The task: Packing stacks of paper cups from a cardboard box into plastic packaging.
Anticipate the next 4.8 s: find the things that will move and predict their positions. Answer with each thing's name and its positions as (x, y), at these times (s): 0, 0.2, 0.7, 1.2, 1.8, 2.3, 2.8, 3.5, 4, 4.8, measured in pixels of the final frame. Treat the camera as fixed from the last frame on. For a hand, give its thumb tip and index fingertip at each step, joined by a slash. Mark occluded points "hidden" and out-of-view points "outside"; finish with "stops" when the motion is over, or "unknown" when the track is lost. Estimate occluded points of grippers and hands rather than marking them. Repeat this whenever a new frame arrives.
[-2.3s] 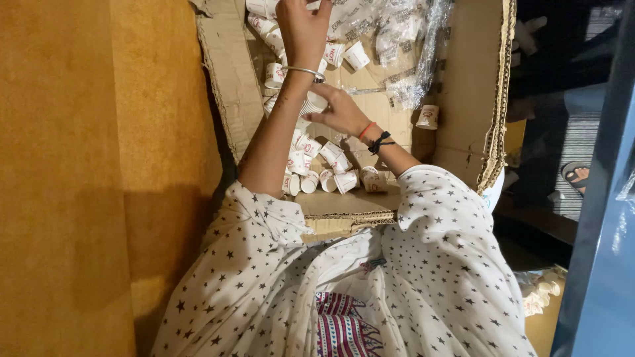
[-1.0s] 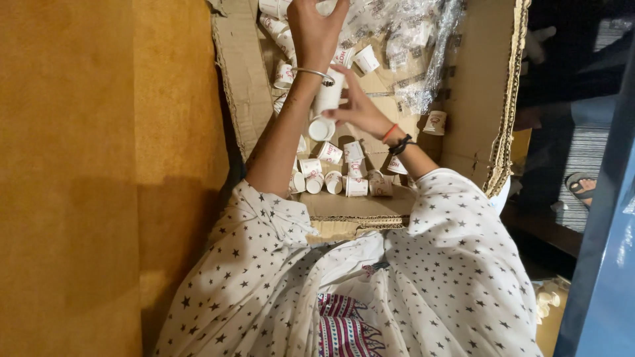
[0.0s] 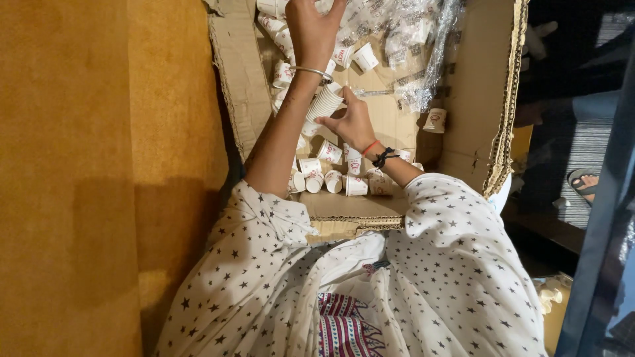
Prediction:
tall stack of white paper cups: (323, 105) (324, 100) (320, 88) (308, 75) (374, 47) (453, 12) (446, 21) (400, 28) (390, 30) (391, 39)
clear plastic sleeve: (355, 15) (357, 15) (357, 14) (361, 12) outside (362, 1) (382, 24) (371, 29) (376, 30) (391, 39)
left hand: outside outside outside (350, 0)/outside outside (354, 1)/outside (381, 36)/(392, 13) (369, 43)/(399, 1) (361, 41)/(402, 2) (391, 52)/(424, 29)
right hand: (317, 119)/(332, 100) (320, 111)/(332, 108) (321, 94)/(325, 90) (308, 72)/(320, 56) (293, 75)/(322, 49) (435, 35)/outside (425, 35)/(483, 14) (396, 48)/(415, 33) (390, 56)/(391, 30) (383, 60)/(388, 55)

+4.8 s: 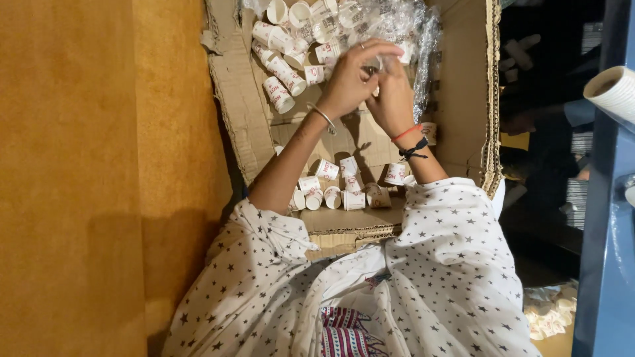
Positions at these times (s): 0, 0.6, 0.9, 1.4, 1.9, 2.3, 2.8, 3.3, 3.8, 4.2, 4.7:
tall stack of white paper cups: (372, 65) (349, 41) (356, 51) (341, 72) (350, 75) (357, 74) (341, 61) (344, 68) (342, 74) (352, 80) (356, 78)
clear plastic sleeve: (372, 65) (349, 44) (356, 53) (344, 72) (354, 74) (359, 74) (342, 61) (344, 68) (344, 74) (355, 80) (357, 78)
small white paper cup: (327, 170) (327, 170) (326, 171) (401, 60) (387, 65) (369, 74) hidden hidden hidden hidden hidden
small white paper cup: (348, 168) (348, 168) (348, 168) (348, 168) (348, 168) (348, 168) (348, 168) (351, 175) (390, 63) (373, 75) hidden
left hand: (374, 76)/(399, 54) (364, 60)/(338, 6) (362, 71)/(352, 13) (317, 79)/(339, 50) (334, 90)/(353, 46) (344, 99)/(362, 51) (346, 88)/(336, 38) (346, 96)/(336, 46) (330, 95)/(339, 49) (343, 107)/(355, 48) (341, 102)/(356, 48)
right hand: (367, 84)/(372, 79) (399, 58)/(434, 23) (329, 172)/(311, 163) (409, 56)/(401, 74) (392, 63)/(390, 73) (392, 64)/(370, 74) (390, 76)/(393, 80) (346, 184)/(335, 162) (387, 79)/(400, 51) (381, 77)/(377, 63) (375, 76)/(395, 42)

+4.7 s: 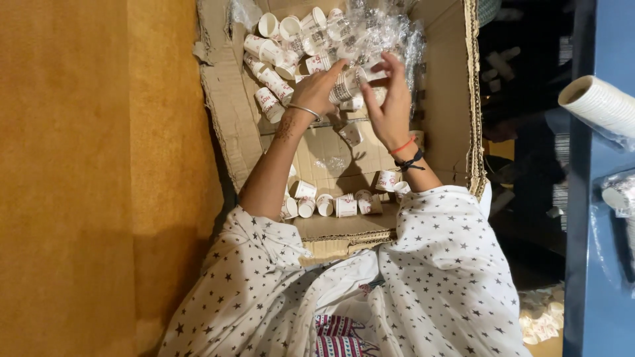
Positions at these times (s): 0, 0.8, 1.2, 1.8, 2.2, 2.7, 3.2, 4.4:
tall stack of white paper cups: (345, 86) (338, 101) (356, 90) (346, 86) (360, 80) outside outside outside
clear plastic sleeve: (346, 86) (338, 101) (359, 88) (346, 89) (362, 82) outside outside outside
partly sleeved stack of paper cups: (600, 107) (600, 107) (600, 107) (600, 107) (600, 107) (600, 107) (600, 107) outside
left hand: (331, 110)/(344, 58) (357, 102)/(351, 62) (360, 108)/(362, 67) (364, 62)/(350, 54) (330, 43)/(340, 54) (334, 49)/(340, 49) (340, 51)/(343, 46) (341, 62)/(346, 59)
right hand: (363, 85)/(381, 52) (366, 75)/(369, 56) (369, 82)/(377, 74) (382, 76)/(395, 49) (354, 107)/(392, 67) outside outside outside

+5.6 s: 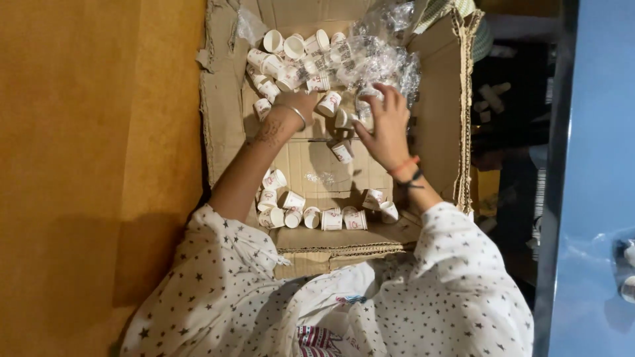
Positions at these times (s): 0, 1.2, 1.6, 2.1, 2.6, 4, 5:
stack of white paper cups with red print: hidden (299, 161) (299, 161) (299, 161) (293, 170) (320, 166) (305, 157)
crumpled pile of clear plastic sleeves: (375, 61) (342, 97) (332, 92) (332, 108) stops
left hand: (311, 118)/(307, 102) (316, 134)/(319, 126) (296, 157)/(291, 144) (302, 156)/(290, 144) (294, 154)/(294, 139) (343, 178)/(343, 162) (310, 173)/(317, 147)
right hand: (353, 125)/(363, 99) (342, 89)/(349, 78) (323, 131)/(311, 114) (321, 159)/(311, 150) (310, 192)/(293, 176) (352, 133)/(324, 132) (334, 146)/(338, 143)

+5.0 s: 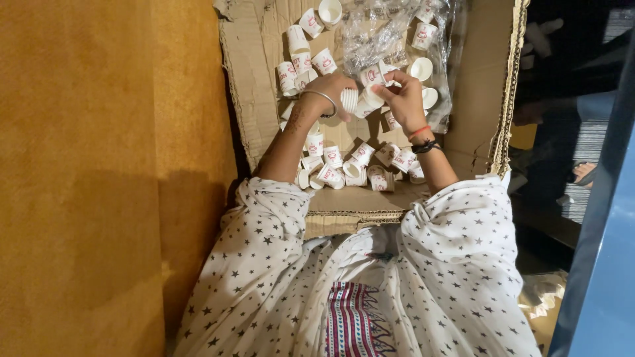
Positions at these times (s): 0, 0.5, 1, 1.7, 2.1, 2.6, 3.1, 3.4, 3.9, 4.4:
stack of white paper cups with red print: (345, 100) (362, 84) (362, 76) (352, 68) (346, 94) (351, 68) (351, 64) (350, 64) (351, 66) (346, 65)
small white paper cup: (372, 77) (385, 81) (385, 77) hidden hidden hidden hidden hidden hidden hidden
small white paper cup: (333, 157) (333, 157) (333, 157) (332, 139) (363, 91) hidden hidden hidden hidden hidden
small white paper cup: hidden hidden hidden (339, 157) (339, 157) (339, 157) (338, 148) (336, 126) hidden hidden
short stack of paper cups: hidden hidden hidden hidden hidden hidden (325, 175) (325, 175) (333, 177) (399, 59)
left hand: (344, 119)/(352, 88) (375, 100)/(368, 77) (378, 89)/(373, 58) (365, 78)/(349, 54) (348, 115)/(347, 79) (364, 70)/(351, 59) (355, 61)/(352, 47) (356, 59)/(350, 46) (357, 64)/(353, 50) (356, 79)/(348, 47)
right hand: (374, 88)/(378, 85) (382, 81)/(380, 76) (380, 78)/(376, 72) (334, 138)/(326, 130) (369, 97)/(367, 80) (360, 109)/(355, 98) (344, 155)/(327, 141) (332, 128)/(327, 113) (333, 183)/(329, 168) (400, 59)/(396, 56)

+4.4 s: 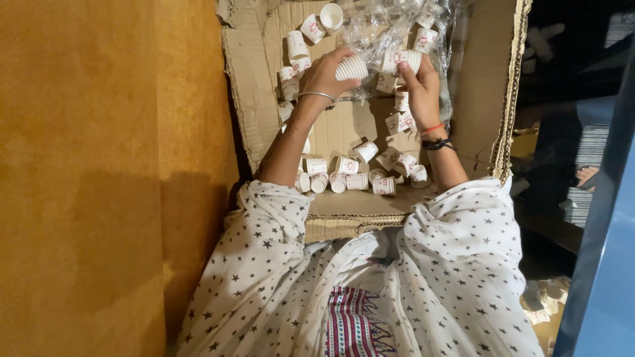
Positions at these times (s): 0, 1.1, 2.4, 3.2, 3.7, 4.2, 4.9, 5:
stack of white paper cups with red print: (348, 69) (361, 72) (362, 80) (363, 88) (438, 56) stops
clear plastic sleeve: hidden hidden hidden hidden (364, 61) (375, 53) (378, 46) (379, 46)
left hand: (359, 83)/(350, 51) (370, 89)/(363, 55) (360, 103)/(361, 68) (372, 98)/(365, 64) (354, 96)/(347, 91) (360, 93)/(366, 66) (362, 38)/(361, 42) (360, 38)/(362, 41)
right hand: (403, 63)/(398, 59) (374, 117)/(367, 115) (397, 90)/(394, 80) (345, 118)/(399, 56) (418, 65)/(485, 39) (406, 70)/(478, 40) (406, 67)/(485, 39) (408, 69)/(485, 42)

